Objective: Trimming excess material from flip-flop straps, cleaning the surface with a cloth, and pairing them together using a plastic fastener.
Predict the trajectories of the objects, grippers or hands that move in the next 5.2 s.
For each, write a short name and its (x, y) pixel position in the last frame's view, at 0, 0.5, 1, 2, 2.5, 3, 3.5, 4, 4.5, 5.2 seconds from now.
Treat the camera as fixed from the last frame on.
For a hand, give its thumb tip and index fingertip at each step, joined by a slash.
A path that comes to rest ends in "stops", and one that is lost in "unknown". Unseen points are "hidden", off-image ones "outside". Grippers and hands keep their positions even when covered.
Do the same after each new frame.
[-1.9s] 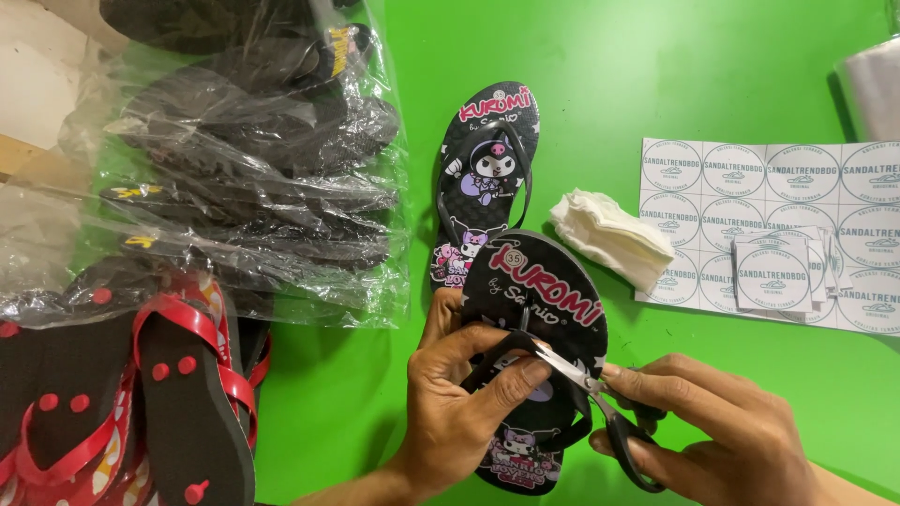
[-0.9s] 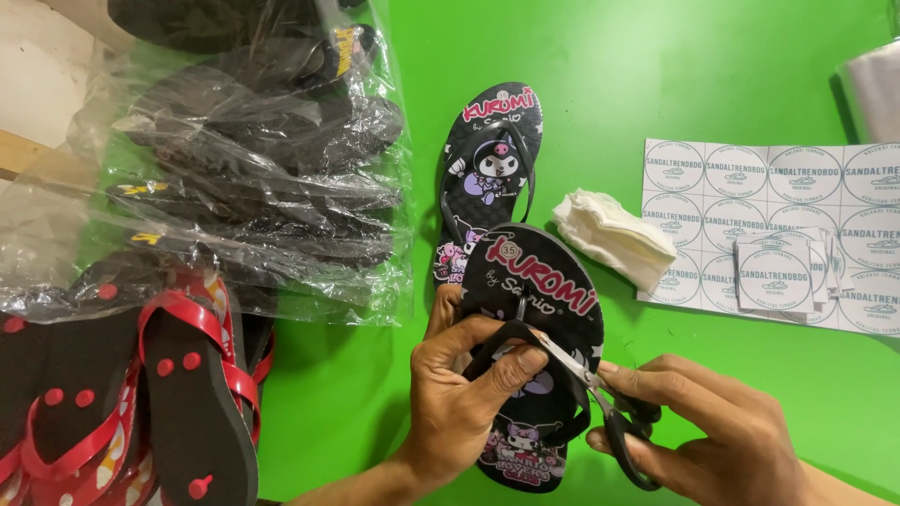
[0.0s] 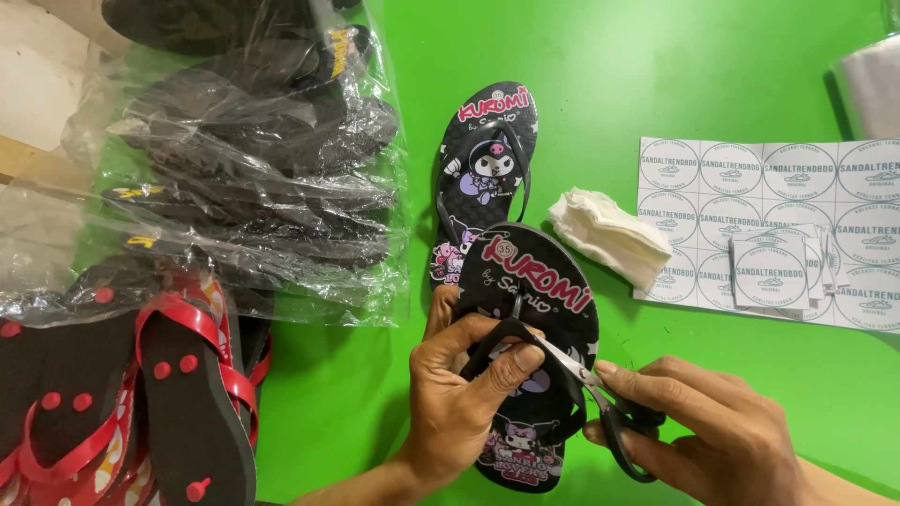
black Kuromi flip-flop: (527, 357) (527, 358) (523, 365) (608, 352) (609, 355) (608, 341) (573, 326) (546, 307) (497, 253) (534, 267)
black-handled scissors: (600, 389) (600, 388) (644, 342) (685, 269) (706, 267) (708, 265) (762, 376) (768, 400) (736, 487) (736, 487)
white cloth: (610, 238) (610, 238) (610, 238) (610, 238) (610, 238) (610, 238) (610, 238) (609, 242) (607, 247) (707, 365)
left hand: (539, 346)/(537, 334) (540, 346)/(538, 334) (556, 382)/(543, 344) (559, 394)/(564, 335) (556, 374)/(555, 350) (565, 382)/(534, 286) (544, 345)/(518, 273) (502, 321)/(503, 273) (454, 294)/(444, 249) (479, 306)/(463, 251)
right hand: (608, 431)/(601, 372) (609, 427)/(603, 371) (638, 382)/(633, 318) (677, 298)/(677, 260) (675, 299)/(678, 260) (676, 292)/(687, 252) (796, 419)/(780, 355) (819, 421)/(798, 373) (637, 252)/(620, 209) (736, 327)/(712, 283)

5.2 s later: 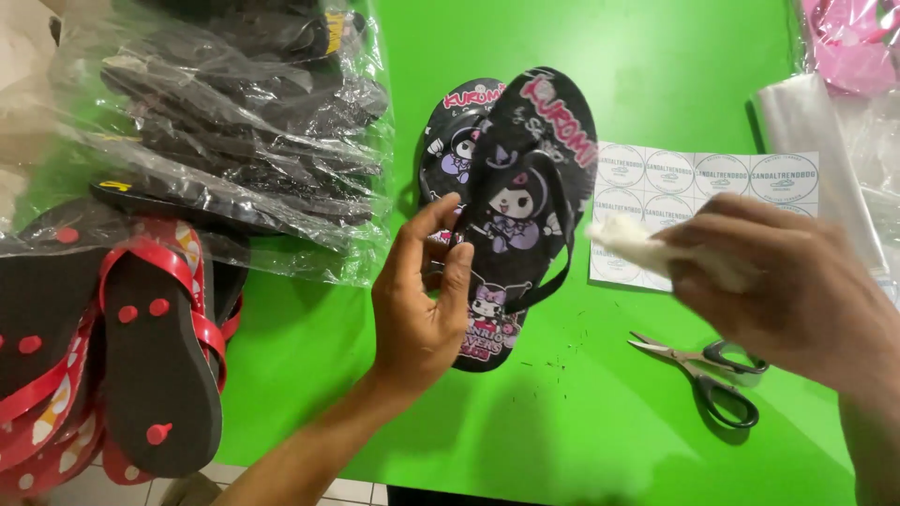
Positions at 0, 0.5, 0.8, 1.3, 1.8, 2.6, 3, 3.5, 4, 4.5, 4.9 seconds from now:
black Kuromi flip-flop: (515, 219) (475, 217) (496, 225) (534, 274) (531, 260) (480, 181) (550, 159) (561, 175) (546, 168) stops
white cloth: (661, 253) (457, 327) (528, 233) (608, 152) (665, 128) (556, 176) (525, 371) (640, 313) (763, 223) (838, 276) (798, 202)
sheet of round printed labels: (703, 211) (703, 211) (703, 211) (703, 211) (703, 211) (703, 211) (703, 211) (703, 211) (702, 226) (750, 219) (741, 202)
left hand: (464, 252)/(452, 204) (438, 234)/(422, 182) (454, 242)/(445, 188) (505, 287)/(512, 263) (490, 281)/(505, 266) (440, 219)/(427, 180) (534, 174)/(525, 144) (537, 200)/(542, 152) (639, 316)/(636, 279) (673, 236)/(665, 184) (536, 242)/(529, 200)
right hand: (678, 286)/(660, 249) (480, 362)/(480, 354) (587, 270)/(568, 247) (667, 177)/(653, 158) (711, 157)/(698, 133) (559, 186)/(544, 187) (564, 382)/(549, 378) (671, 337)/(663, 316) (747, 192)/(769, 181) (834, 233)/(859, 245) (829, 158)/(810, 174)

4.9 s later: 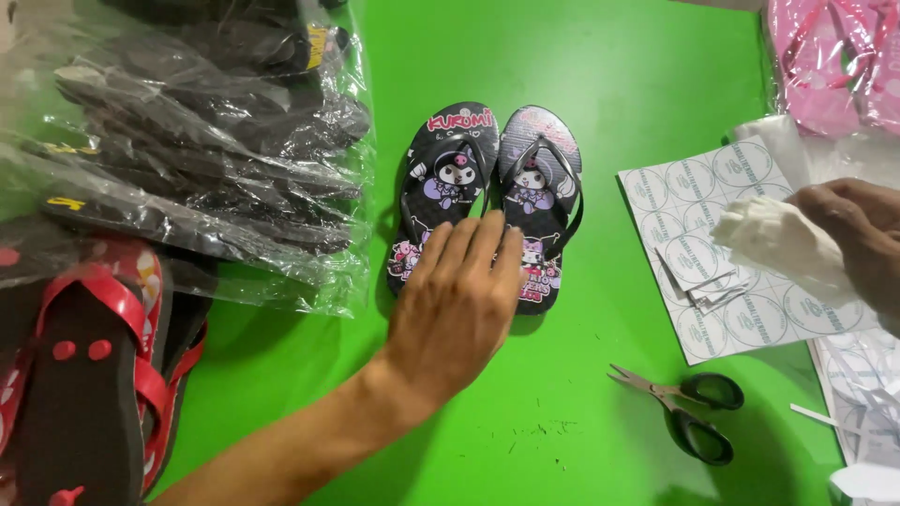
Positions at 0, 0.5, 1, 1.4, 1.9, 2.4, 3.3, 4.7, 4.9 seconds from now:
black Kuromi flip-flop: (444, 201) (429, 198) (429, 202) (441, 248) (447, 247) (460, 272) (509, 248) (465, 221) (450, 219)
white cloth: (776, 239) (450, 191) (438, 211) (449, 338) (580, 253) (504, 210) (585, 240) (582, 380) (619, 283)
left hand: (521, 275)/(515, 232) (502, 365)/(472, 302) (477, 337)/(438, 362) (462, 308)/(438, 308) (482, 235)/(448, 173) (459, 265)/(457, 196) (481, 265)/(498, 232) (455, 260)/(468, 239) (442, 237)/(453, 197)
right hand: (805, 195)/(786, 209) (491, 215)/(485, 185) (495, 223)/(484, 203) (501, 349)/(476, 350) (617, 268)/(594, 246) (515, 272)/(505, 234) (623, 251)/(621, 223) (635, 389)/(614, 390) (668, 291)/(641, 280)

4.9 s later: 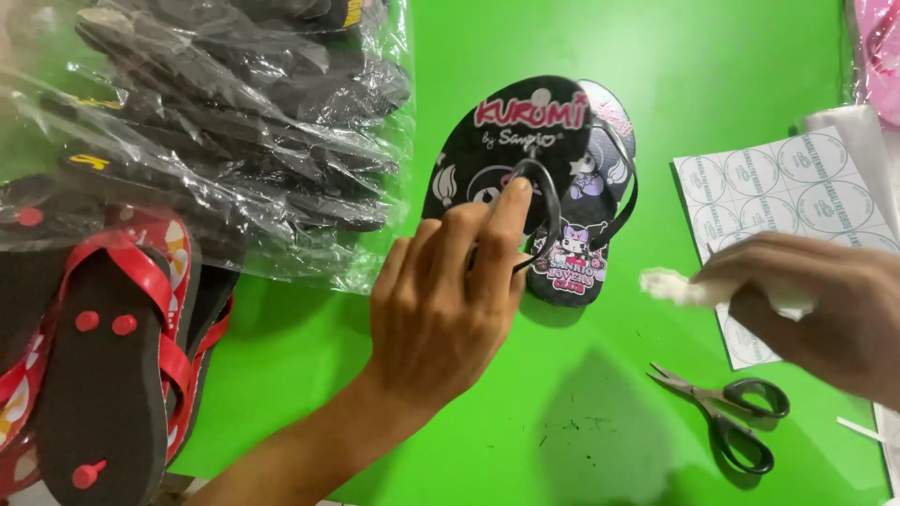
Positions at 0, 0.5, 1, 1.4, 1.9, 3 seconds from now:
black Kuromi flip-flop: (588, 194) (588, 194) (588, 194) (588, 194) (588, 194) (570, 200)
black Kuromi flip-flop: (492, 204) (481, 179) stops
white cloth: (696, 291) (665, 243) (624, 257) (675, 304) (657, 240) (674, 244)
left hand: (496, 227)/(519, 184) (567, 180)/(506, 131) (557, 208)/(560, 134) (552, 233)/(559, 190) (537, 253)/(552, 205) (442, 263)/(471, 245)
right hand: (727, 298)/(697, 283) (687, 253)/(677, 224) (650, 269)/(627, 248) (709, 311)/(686, 291) (673, 236)/(692, 196) (563, 329)/(545, 288)

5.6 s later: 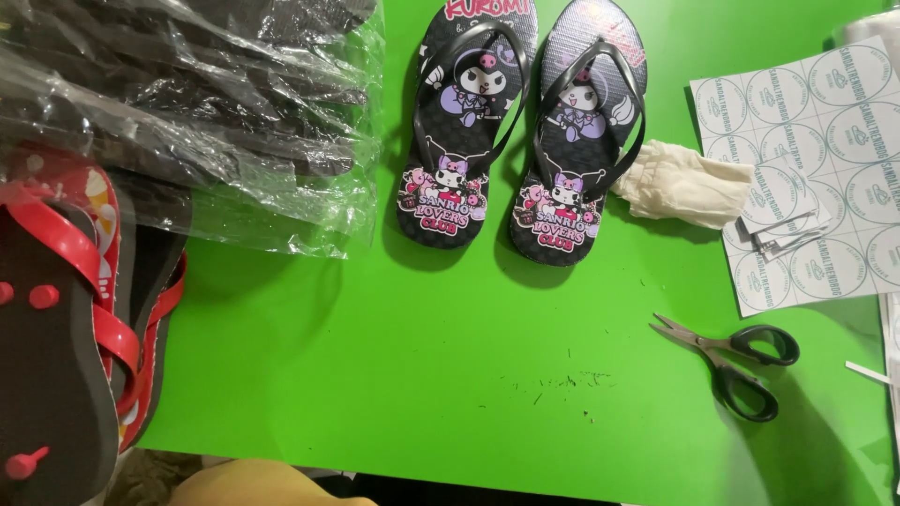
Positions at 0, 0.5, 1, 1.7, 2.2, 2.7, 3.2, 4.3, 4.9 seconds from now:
clear bag of plastic fasteners: hidden hidden hidden outside (891, 322) (728, 171) (522, 178) (528, 200) (522, 195)

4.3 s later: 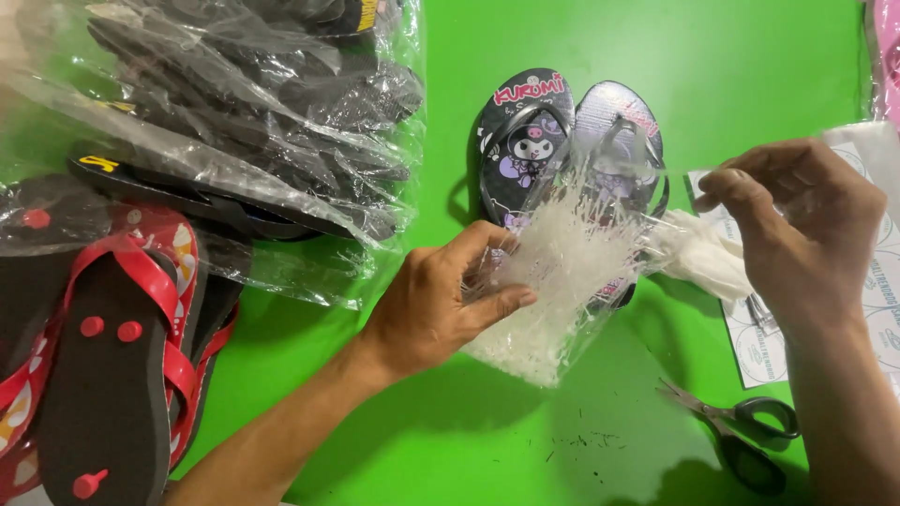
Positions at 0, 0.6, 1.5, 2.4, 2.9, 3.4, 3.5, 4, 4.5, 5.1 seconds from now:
clear bag of plastic fasteners: (560, 270) (558, 267) (565, 288) (564, 289) (570, 305) (566, 305) (566, 305) (564, 297) (564, 297) (568, 312)
left hand: (531, 300)/(514, 253) (530, 297)/(515, 255) (533, 318)/(527, 271) (532, 319)/(526, 265) (538, 334)/(535, 283) (537, 335)/(534, 283) (536, 333)/(534, 281) (534, 329)/(530, 275) (533, 326)/(529, 271) (538, 343)/(535, 289)
right hand: (714, 173)/(727, 168) (665, 189)/(700, 145) (692, 220)/(648, 237) (682, 242)/(671, 204) (640, 276)/(623, 222) (645, 257)/(635, 237) (650, 251)/(640, 229) (679, 222)/(675, 200) (697, 211)/(691, 192) (626, 279)/(616, 229)

